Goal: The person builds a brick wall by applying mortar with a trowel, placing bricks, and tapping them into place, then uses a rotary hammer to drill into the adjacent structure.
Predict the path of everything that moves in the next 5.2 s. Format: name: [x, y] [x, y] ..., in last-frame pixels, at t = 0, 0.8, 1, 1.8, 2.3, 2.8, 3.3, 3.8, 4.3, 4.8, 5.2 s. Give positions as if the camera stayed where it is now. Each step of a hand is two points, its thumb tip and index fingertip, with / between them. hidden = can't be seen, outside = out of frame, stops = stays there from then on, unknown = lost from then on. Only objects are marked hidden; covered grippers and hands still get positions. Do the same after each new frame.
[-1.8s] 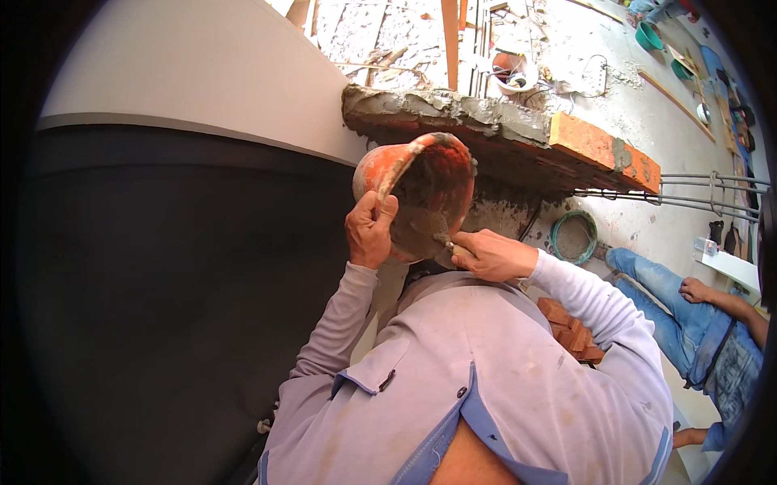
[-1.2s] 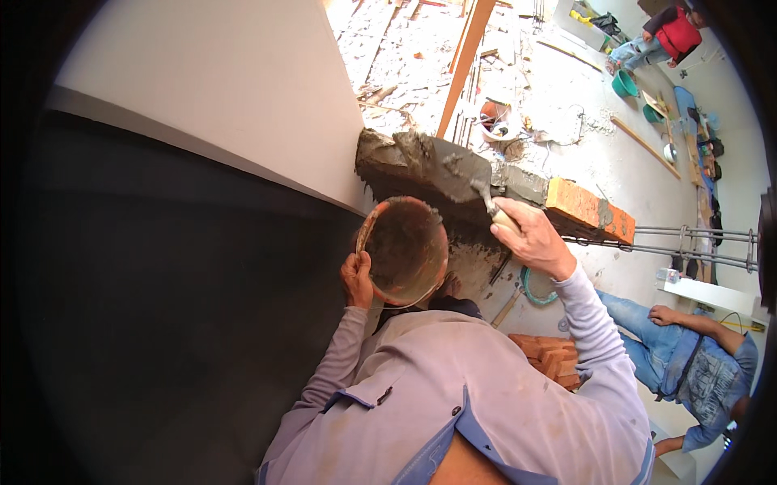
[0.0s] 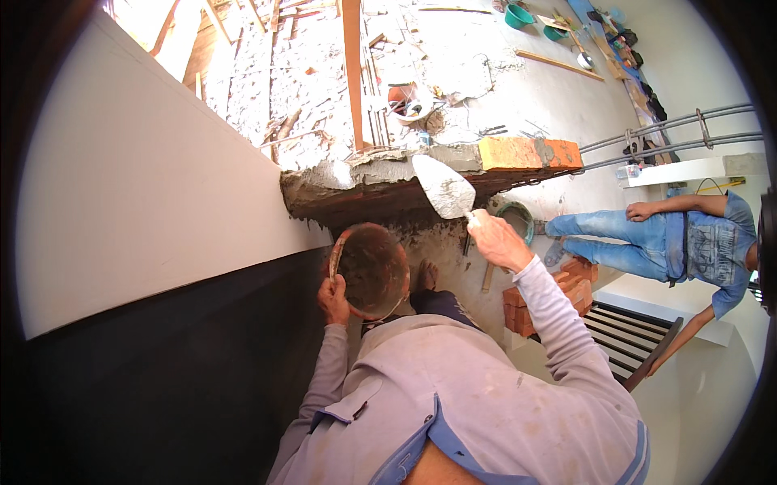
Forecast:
orange mortar bucket: [368, 270] [369, 278] [369, 277] [382, 281] [414, 266] [412, 255] [410, 255] [428, 255] stops
trowel with wooden handle: [450, 194] [401, 141] [447, 134] [523, 174] [483, 280] [556, 318] [549, 334] [539, 317] [533, 312] [542, 254] [539, 234]
red brick: hidden hidden hidden hidden hidden [544, 316] [535, 320] [534, 332] [524, 296] [429, 150] [426, 150]
left hand: [340, 274]/[337, 292] [346, 281]/[342, 300] [346, 278]/[341, 297] [361, 275]/[352, 289] [393, 262]/[388, 267] [382, 264]/[374, 269] [383, 267]/[381, 269] [440, 311]/[435, 310] [532, 319]/[518, 294] [434, 192]/[420, 143] [417, 171]/[419, 130]
right hand: [471, 231]/[476, 224] [430, 144]/[436, 145] [489, 157]/[488, 152] [556, 212]/[557, 205] [484, 322]/[488, 319] [542, 336]/[546, 333] [531, 334]/[532, 336] [528, 323]/[534, 321] [529, 313]/[525, 306] [529, 284]/[524, 282] [521, 288]/[526, 266]

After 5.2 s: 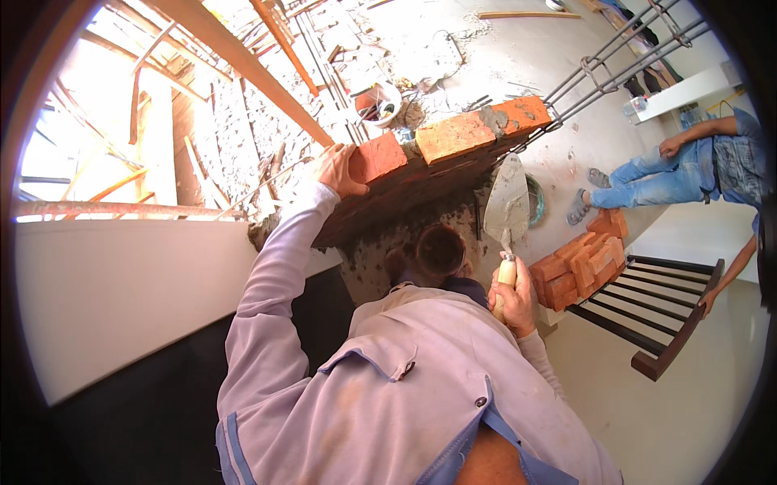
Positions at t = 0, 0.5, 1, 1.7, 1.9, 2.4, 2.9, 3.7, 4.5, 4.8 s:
trowel with wooden handle: [507, 216] [439, 149] [384, 150] [370, 151] [368, 160] [371, 154] [381, 160] [389, 126] [396, 113] [413, 141]
red brick: [375, 160] [386, 161] [385, 163] [380, 168] [382, 168] [383, 171] [382, 171] [389, 174] [377, 169] [381, 166]
left hand: [364, 187]/[353, 146] [371, 189]/[361, 151] [377, 194]/[362, 150] [359, 203]/[344, 161] [359, 204]/[342, 162] [360, 205]/[343, 164] [361, 207]/[345, 164] [405, 238]/[392, 185] [383, 228]/[368, 185] [357, 200]/[349, 179]
right hand: [495, 283]/[502, 255] [455, 227]/[462, 189] [399, 212]/[406, 180] [392, 213]/[395, 177] [391, 220]/[392, 187] [396, 217]/[399, 185] [408, 226]/[410, 192] [420, 123]/[422, 117] [460, 162]/[441, 126] [436, 213]/[440, 177]

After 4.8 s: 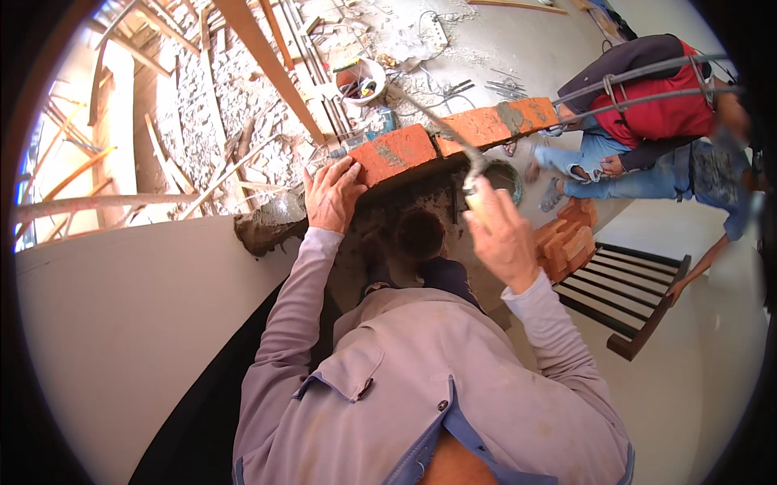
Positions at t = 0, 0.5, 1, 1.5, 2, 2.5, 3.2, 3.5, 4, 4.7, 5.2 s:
trowel with wooden handle: [452, 136] [423, 149] [499, 161] [504, 230] [505, 267] [573, 256] [574, 252] [568, 267] [551, 262] [472, 232] [398, 168]
light orange brick: hidden hidden hidden hidden hidden [574, 243] [572, 245] [572, 246] [540, 245] [306, 177] [308, 189]
left hand: [364, 189]/[357, 165] [364, 189]/[356, 167] [364, 200]/[366, 182] [366, 289]/[365, 279] [351, 268]/[351, 257] [406, 292]/[398, 285] [446, 293]/[437, 287] [501, 265]/[488, 260] [548, 278]/[531, 239] [296, 206]/[288, 163] [299, 212]/[279, 171]
right hand: [470, 214]/[480, 178] [443, 209]/[445, 200] [503, 213]/[501, 215] [468, 276]/[472, 281] [473, 290]/[480, 293] [552, 258]/[557, 266] [556, 250]/[564, 257] [566, 263]/[562, 264] [548, 285]/[537, 267] [480, 294]/[480, 281] [431, 255]/[428, 215]

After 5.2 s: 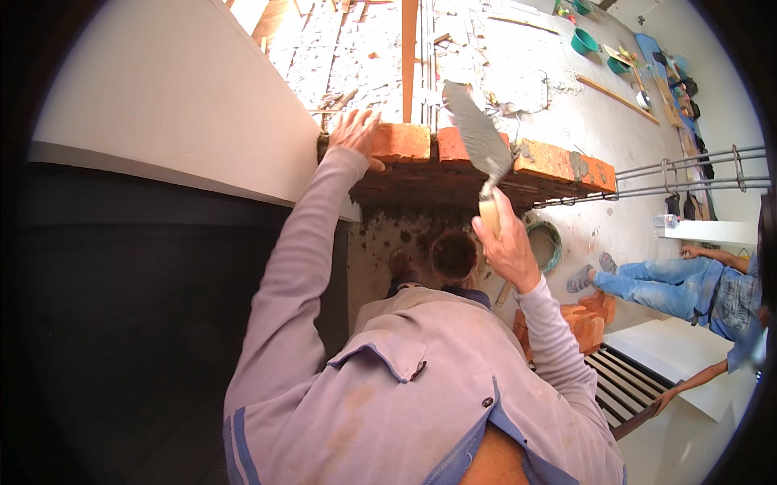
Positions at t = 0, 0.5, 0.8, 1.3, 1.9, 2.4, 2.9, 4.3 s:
trowel with wooden handle: [482, 143] [398, 124] [397, 123] [390, 128] [397, 111] [394, 127] [420, 175] [477, 263]
light orange brick: [395, 142] [388, 143] [390, 143] [391, 143] [385, 143] [386, 142] [394, 139] [427, 151]
left hand: [375, 160]/[377, 118] [377, 162]/[363, 140] [378, 164]/[363, 140] [378, 163]/[362, 142] [378, 164]/[364, 143] [372, 160]/[362, 145] [376, 158]/[374, 147] [462, 285]/[459, 294]
right hand: [479, 226]/[489, 193] [416, 177]/[422, 150] [419, 177]/[427, 149] [409, 183]/[415, 157] [417, 173]/[422, 148] [423, 181]/[425, 161] [462, 205]/[466, 192] [482, 309]/[493, 299]

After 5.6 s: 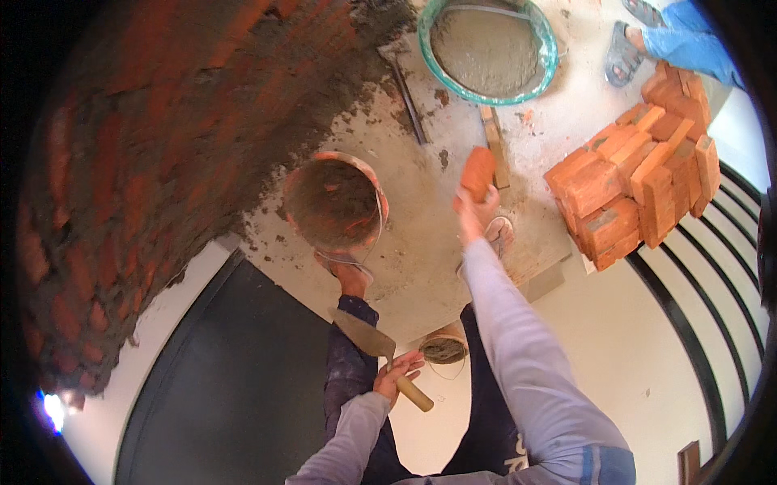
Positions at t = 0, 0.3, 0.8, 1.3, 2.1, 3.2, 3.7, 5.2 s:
trowel with wooden handle: [374, 343] [378, 354] [403, 346] [392, 343] [374, 335] [222, 431] [218, 443] hidden
short red brick piece: [477, 173] [418, 161] [418, 161] [418, 161] [405, 179] [79, 412] [82, 400] [84, 365]
hammer with wooden handle: [493, 143] [493, 143] [487, 173] [438, 178] [460, 122] stops
left hand: [404, 363]/[414, 353] [415, 376]/[425, 365] [429, 375]/[438, 362] [425, 374]/[435, 358] [412, 358]/[420, 341] [193, 421]/[195, 406] [187, 431]/[192, 419] [88, 373]/[103, 364]
right hand: [458, 187]/[486, 186] [447, 161]/[476, 156] [490, 202]/[494, 197] [458, 207]/[461, 201] [403, 182]/[409, 165] [80, 404]/[66, 386] [83, 390]/[71, 376] unknown

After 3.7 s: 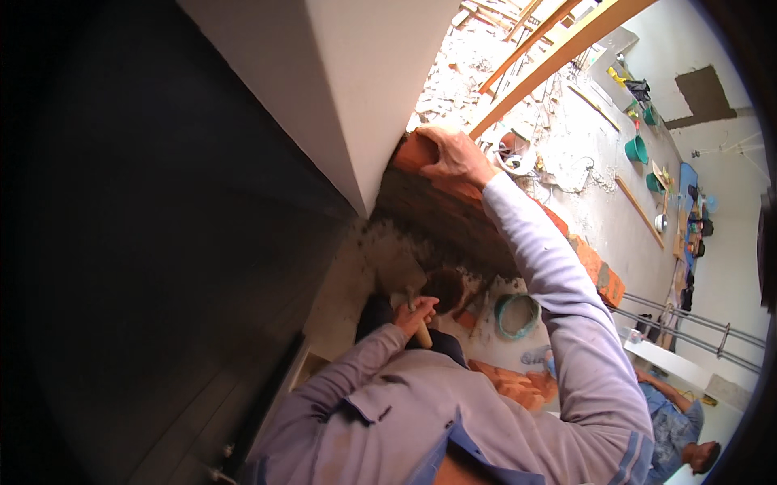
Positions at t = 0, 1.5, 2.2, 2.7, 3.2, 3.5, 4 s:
trowel with wooden handle: [414, 318] [472, 115] [460, 147] [510, 183] [493, 167] [489, 176] [487, 189]
short red brick piece: [415, 153] [413, 152] [407, 154] [402, 151] [409, 144] [408, 143] [402, 140]
left hand: [431, 301]/[437, 301] [410, 156]/[405, 176] [407, 157]/[401, 182] [415, 174]/[402, 180] [433, 187]/[441, 164] [431, 180]/[444, 170] [428, 177]/[443, 170]
right hand: [426, 167]/[420, 129] [450, 191]/[466, 166] [455, 221]/[465, 198] [496, 264]/[506, 241] [480, 247]/[505, 215] [472, 249]/[499, 218] [480, 262]/[502, 231]

